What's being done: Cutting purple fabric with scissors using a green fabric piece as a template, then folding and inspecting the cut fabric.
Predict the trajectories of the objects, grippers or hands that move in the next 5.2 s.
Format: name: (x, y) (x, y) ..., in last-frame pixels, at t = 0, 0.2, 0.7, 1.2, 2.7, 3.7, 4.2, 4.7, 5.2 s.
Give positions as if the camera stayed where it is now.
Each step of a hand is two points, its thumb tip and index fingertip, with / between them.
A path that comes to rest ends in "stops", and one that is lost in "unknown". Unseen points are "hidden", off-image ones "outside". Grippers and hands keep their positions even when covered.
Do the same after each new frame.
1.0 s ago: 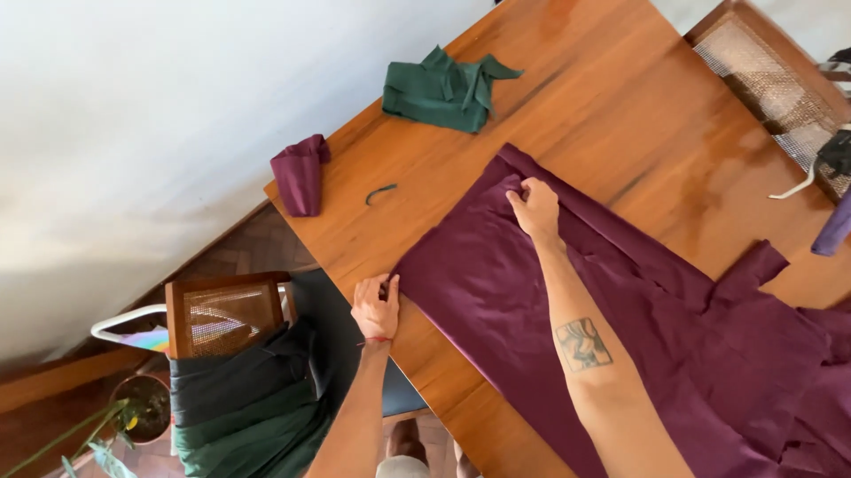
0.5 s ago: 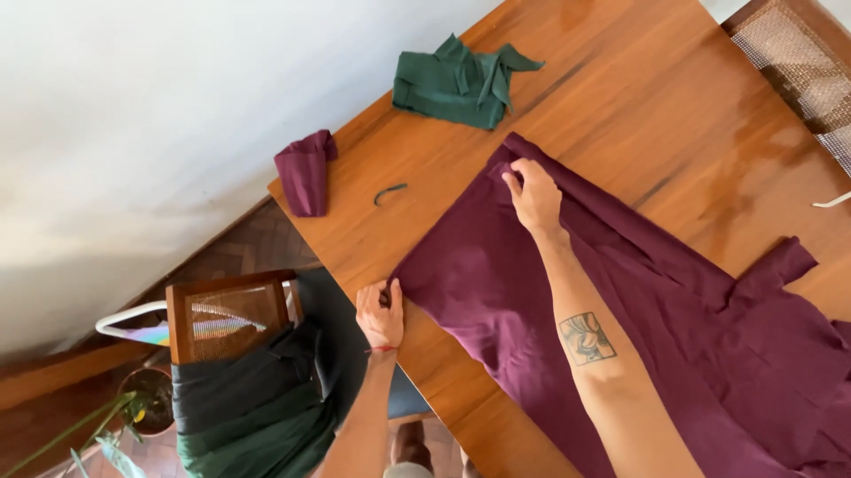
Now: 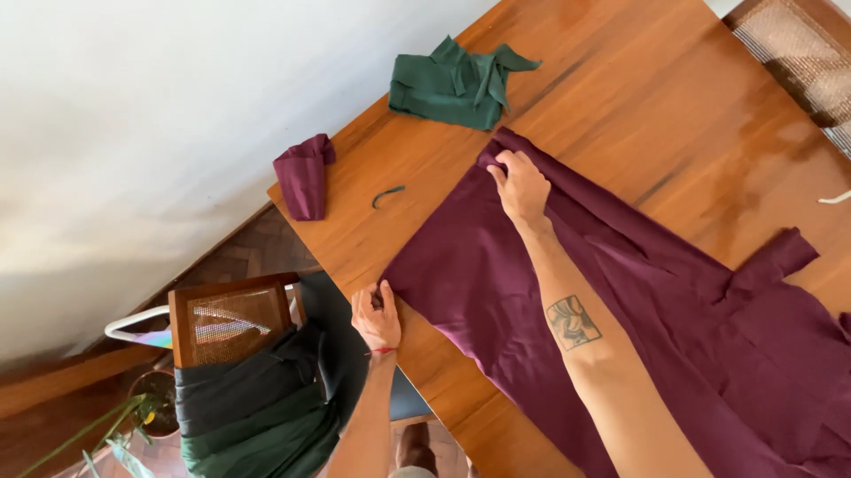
large purple fabric: (658, 332) (659, 332) (630, 348) (637, 346) (624, 328) (623, 340) (629, 340) (602, 332) (594, 343)
left hand: (383, 285)/(382, 293) (382, 286)/(378, 287) (505, 222)/(511, 208) (501, 173)/(504, 159) (412, 280)/(406, 267) (474, 308)/(468, 272) (469, 307)/(462, 271) (541, 351)/(547, 311) (548, 361)/(553, 317)
right hand: (489, 168)/(500, 163) (485, 180)/(503, 162) (737, 299)/(745, 292) (714, 318)/(723, 328) outside (778, 471)/(796, 473) (786, 465)/(818, 460) outside outside

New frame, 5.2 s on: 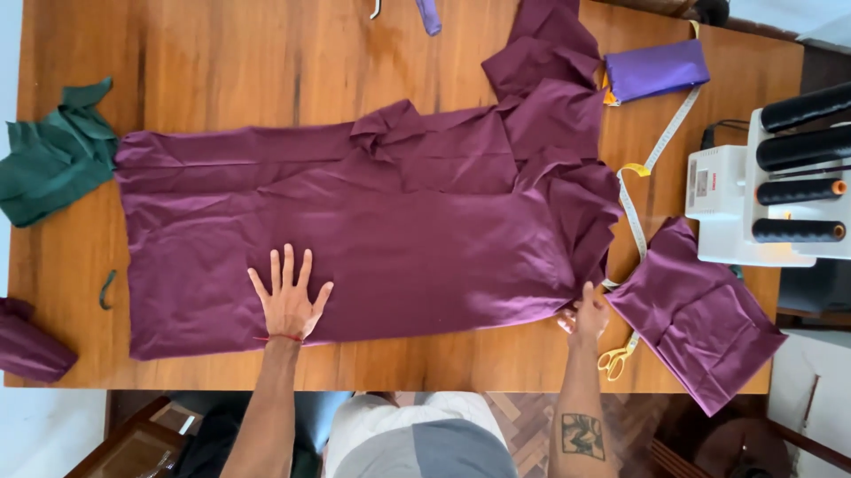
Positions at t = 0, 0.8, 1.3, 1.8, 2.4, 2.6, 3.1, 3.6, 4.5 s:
large purple fabric: (366, 232) (376, 223) (379, 224) (374, 225) (381, 208) (381, 211) (381, 215) (380, 224) (376, 248)
left hand: (330, 282)/(307, 249) (378, 311)/(368, 274) (303, 319)/(277, 286) (243, 342)/(192, 325) (338, 320)/(315, 274) (337, 318)/(310, 274) (180, 333)/(151, 327) (132, 342)/(131, 347) (129, 370)/(117, 363)
right hand: (582, 280)/(582, 294) (457, 243)/(466, 214) (436, 273)/(451, 232) (415, 290)/(435, 245) (363, 322)/(371, 270) (363, 320)/(371, 269) (389, 312)/(397, 281) (519, 311)/(521, 311) (538, 316)/(537, 328)

